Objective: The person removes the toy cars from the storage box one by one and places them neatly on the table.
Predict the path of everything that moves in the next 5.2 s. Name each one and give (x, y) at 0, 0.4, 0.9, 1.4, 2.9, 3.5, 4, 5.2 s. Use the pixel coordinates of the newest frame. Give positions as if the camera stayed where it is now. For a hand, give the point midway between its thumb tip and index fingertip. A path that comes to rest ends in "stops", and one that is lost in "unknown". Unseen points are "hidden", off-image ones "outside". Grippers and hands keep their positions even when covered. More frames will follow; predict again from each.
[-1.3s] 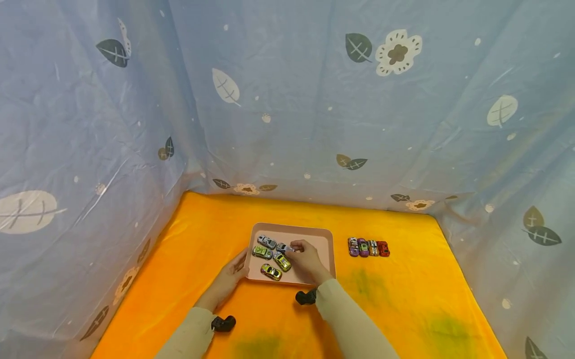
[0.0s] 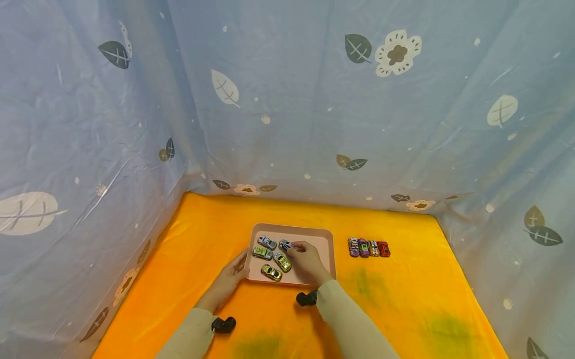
silver and blue toy car: (287, 246) (299, 241) (343, 240) (376, 245) (394, 248) stops
right hand: (290, 249) (303, 244) (345, 242) (380, 247) (402, 253) (403, 252) (410, 252) (398, 247)

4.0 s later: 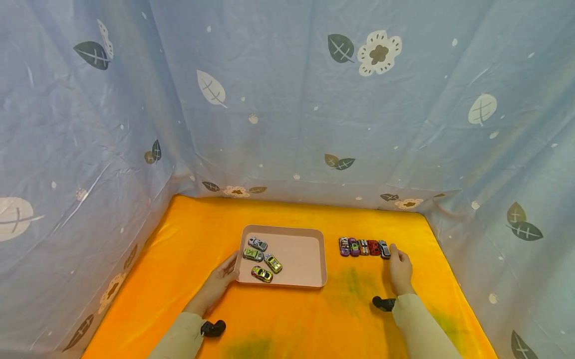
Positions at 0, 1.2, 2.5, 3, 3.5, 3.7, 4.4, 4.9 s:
right hand: (399, 250) (387, 245) (300, 247) (279, 254) (274, 260) (274, 261) (274, 266) (278, 262)

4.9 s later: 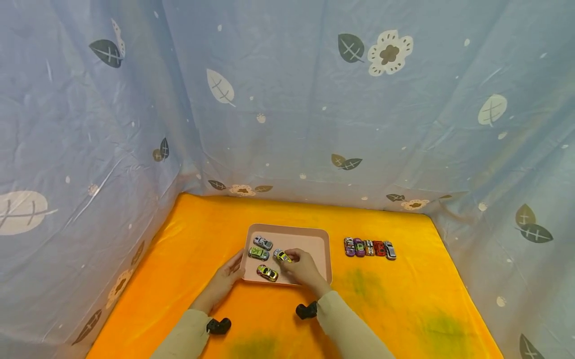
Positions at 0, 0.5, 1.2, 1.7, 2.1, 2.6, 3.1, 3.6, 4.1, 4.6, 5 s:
yellow and silver toy car: (283, 257) (300, 239) (347, 247) (353, 261) (352, 262) stops
right hand: (284, 261) (300, 241) (349, 250) (357, 266) (356, 269) (356, 268) (356, 269) (356, 268) (363, 250) (344, 237) (322, 239)

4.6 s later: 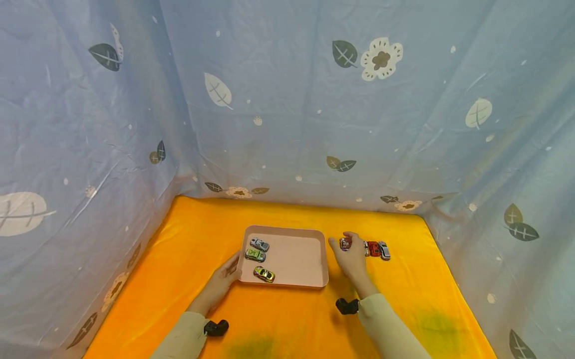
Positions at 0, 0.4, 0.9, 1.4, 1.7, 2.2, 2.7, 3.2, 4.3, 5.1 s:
yellow and black toy car: (264, 274) (264, 274) (264, 274) (264, 274) (264, 274) (262, 273) (264, 273) (266, 273) (336, 248) (364, 265)
right hand: (339, 238) (318, 240) (289, 250) (272, 261) (268, 266) (264, 274) (265, 277) (266, 277) (337, 250) (367, 265)

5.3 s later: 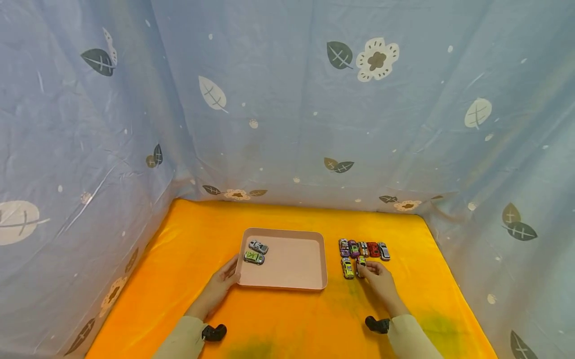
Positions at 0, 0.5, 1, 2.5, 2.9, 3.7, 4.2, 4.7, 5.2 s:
right hand: (364, 266) (362, 267) (360, 268) (361, 266) (363, 266) (360, 257) (310, 245) (284, 242) (264, 244)

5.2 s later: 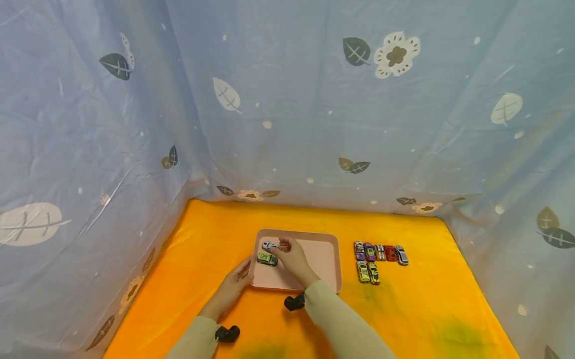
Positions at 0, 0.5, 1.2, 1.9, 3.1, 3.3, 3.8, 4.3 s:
white patterned toy car: (270, 247) (270, 247) (272, 247) (276, 247) (333, 244) (339, 245) (361, 253) (377, 260)
right hand: (277, 245) (275, 247) (275, 250) (277, 253) (334, 250) (342, 251) (364, 256) (381, 264)

